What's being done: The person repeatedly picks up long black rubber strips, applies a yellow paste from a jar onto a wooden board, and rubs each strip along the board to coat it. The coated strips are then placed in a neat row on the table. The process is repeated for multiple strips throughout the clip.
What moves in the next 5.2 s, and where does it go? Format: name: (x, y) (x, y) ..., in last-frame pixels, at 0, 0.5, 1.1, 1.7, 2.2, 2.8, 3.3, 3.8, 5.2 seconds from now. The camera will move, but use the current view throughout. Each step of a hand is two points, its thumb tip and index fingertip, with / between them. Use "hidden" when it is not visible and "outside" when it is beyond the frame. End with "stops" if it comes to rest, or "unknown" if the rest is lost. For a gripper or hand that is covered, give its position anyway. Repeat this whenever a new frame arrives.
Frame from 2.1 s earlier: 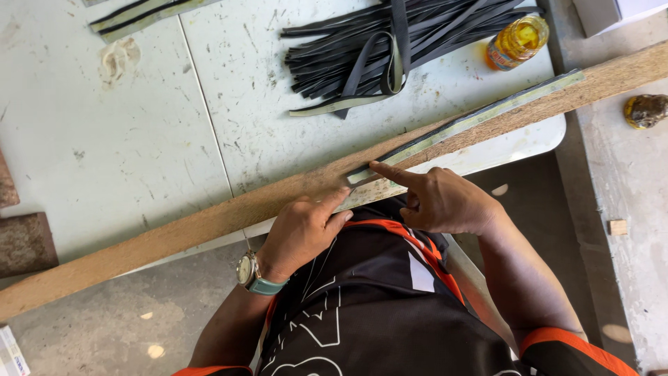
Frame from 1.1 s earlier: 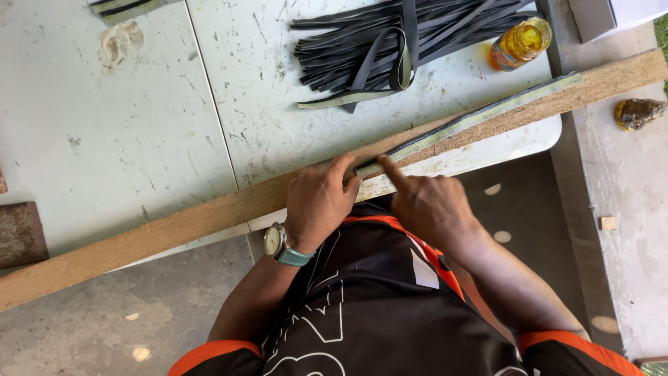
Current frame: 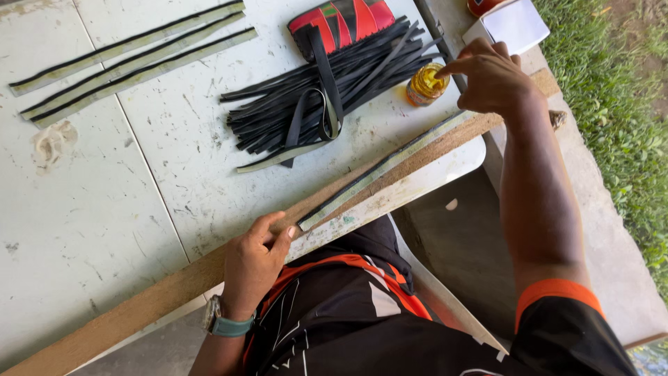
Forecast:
black rubber strip with pale side: (378, 169) (378, 169) (384, 159) (384, 158) (384, 159) (386, 159) (386, 158) (390, 161) (407, 164)
left hand: (292, 229)/(283, 214) (291, 226)/(281, 210) (284, 226)/(272, 211) (281, 223)/(266, 206) (306, 230)/(268, 190) (304, 230)/(266, 190) (302, 230)/(265, 190) (304, 230)/(279, 202) (311, 245)/(302, 234)
right hand: (464, 105)/(435, 76) (480, 118)/(444, 94) (372, 235)/(326, 199) (343, 256)/(297, 229) (348, 217)/(334, 170) (353, 229)/(316, 202) (369, 213)/(339, 192) (400, 200)/(372, 170) (354, 214)/(334, 180)

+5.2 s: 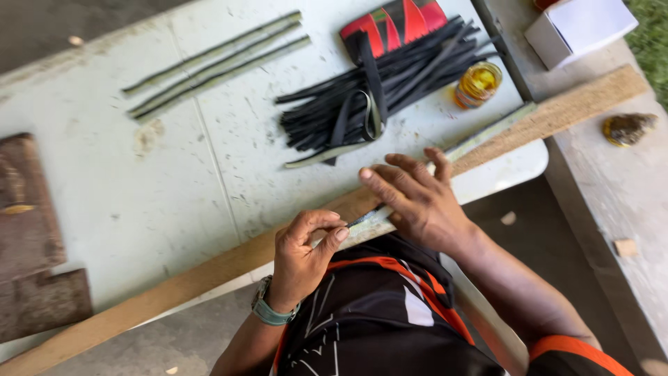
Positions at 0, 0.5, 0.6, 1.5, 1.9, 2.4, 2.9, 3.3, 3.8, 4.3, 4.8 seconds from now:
black rubber strip with pale side: (444, 160) (306, 115) (296, 102) (231, 83) (222, 81) (222, 73) stops
black rubber strip with pale side: hidden hidden hidden hidden hidden hidden hidden (408, 104) (389, 156) (378, 135) (348, 124)
left hand: (344, 231)/(336, 220) (207, 152)/(186, 140) (194, 138)/(173, 125) (129, 126)/(110, 116) (114, 122)/(100, 110) (103, 126)/(86, 118) (230, 113)/(221, 100) (370, 101)/(404, 128) (399, 120)/(401, 124) (340, 138)/(337, 141) (335, 140)/(332, 142)
right hand: (389, 209)/(368, 172) (398, 79)/(369, 22) (380, 65)/(350, 4) (337, 59)/(306, 3) (337, 66)/(298, 9) (335, 65)/(303, 4) (367, 96)/(370, 16) (416, 100)/(462, 23) (397, 165)/(417, 106) (379, 133)/(366, 83) (344, 149)/(337, 58)

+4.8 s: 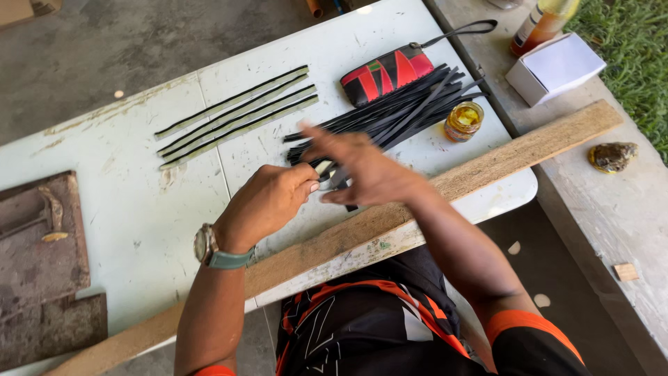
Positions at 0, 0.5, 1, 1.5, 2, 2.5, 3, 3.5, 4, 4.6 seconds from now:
black rubber strip with pale side: (326, 170) (251, 191) (291, 220) (427, 190) (452, 189) (425, 194) (432, 195) (438, 195) stops
left hand: (316, 185)/(315, 187) (197, 225)/(196, 212) (277, 234)/(279, 227) (339, 234)/(339, 221) (358, 233)/(356, 228) (349, 237)/(343, 236) (341, 238)/(342, 232) (337, 236)/(334, 222) (338, 237)/(333, 224) (336, 242)/(330, 226)
right hand: (326, 193)/(305, 119) (360, 112)/(333, 75) (334, 151)/(335, 66) (477, 174)/(461, 123) (545, 139)/(571, 80) (501, 131)/(463, 121) (511, 133)/(471, 124) (579, 189)/(563, 147) (568, 178)/(550, 140) (554, 180)/(532, 142)

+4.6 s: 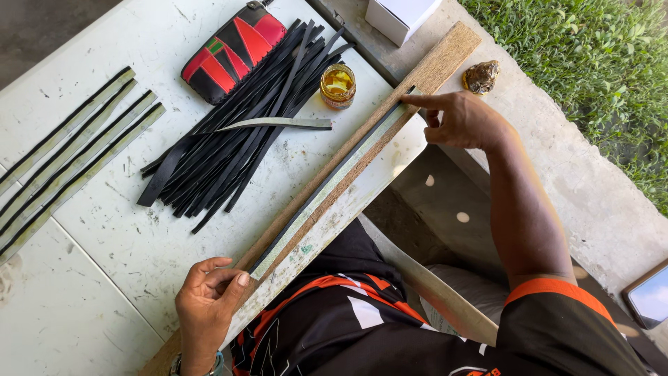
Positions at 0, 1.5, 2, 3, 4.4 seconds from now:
black rubber strip with pale side: (334, 180) (327, 183) (331, 181) (322, 188) (321, 184)
left hand: (243, 276)/(229, 259) (247, 270)/(235, 251) (249, 270)/(235, 251) (253, 271)/(238, 252) (246, 267)/(232, 246)
right hand: (430, 132)/(402, 97) (456, 141)/(429, 91) (411, 177)/(376, 132) (361, 221)/(322, 182) (397, 116)/(355, 98)

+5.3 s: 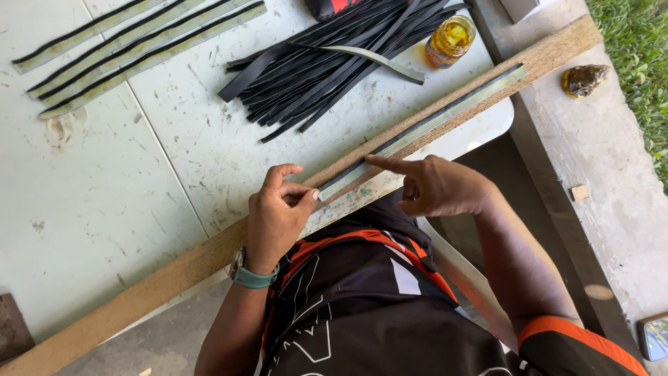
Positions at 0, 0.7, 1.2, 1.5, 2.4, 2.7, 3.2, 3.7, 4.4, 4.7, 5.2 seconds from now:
black rubber strip with pale side: (417, 129) (416, 132) (408, 135) (408, 135) (408, 135) (405, 133) (401, 136) (409, 133) (414, 130) (415, 130) (421, 126)
left hand: (315, 191)/(301, 167) (308, 188)/(291, 166) (317, 195)/(297, 165) (308, 186)/(293, 164) (292, 185)/(280, 168) (292, 187)/(279, 170) (315, 199)/(289, 164) (318, 202)/(296, 171) (315, 199)/(307, 188) (320, 196)/(317, 189) (318, 197)/(315, 191)
right hand: (407, 204)/(365, 148) (355, 225)/(330, 182) (484, 73)/(466, 37) (480, 73)/(450, 48) (404, 211)/(360, 157) (375, 224)/(335, 171) (366, 231)/(331, 186) (398, 198)/(373, 154) (420, 177)/(407, 147) (461, 151)/(454, 118) (543, 94)/(552, 64)

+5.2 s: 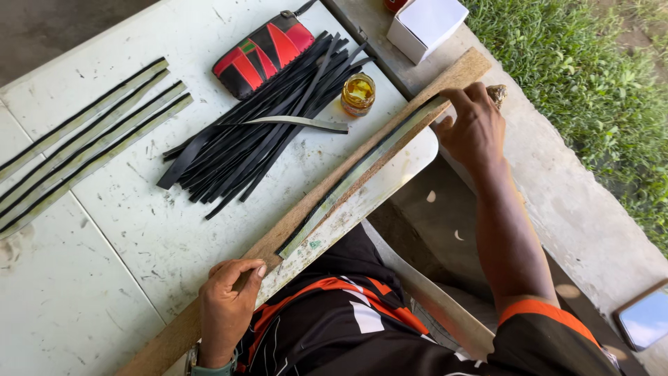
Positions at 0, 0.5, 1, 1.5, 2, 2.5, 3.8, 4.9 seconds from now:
black rubber strip with pale side: (360, 167) (365, 162) (367, 168) (136, 178) (109, 185) stops
black rubber strip with pale side: (244, 122) (244, 122) (244, 122) (244, 122) (244, 122) (244, 122) (366, 171) (353, 189)
left hand: (262, 268)/(259, 262) (282, 258)/(269, 247) (265, 259)/(260, 255) (15, 281)/(9, 281) outside outside (296, 249)/(296, 239) (280, 251)/(276, 246)
right hand: (447, 118)/(443, 93) (454, 115)/(447, 91) (471, 122)/(457, 97) (269, 115)/(229, 103) (222, 105)/(193, 89) (224, 131)/(184, 90) (440, 107)/(459, 68) (383, 108)/(351, 112)

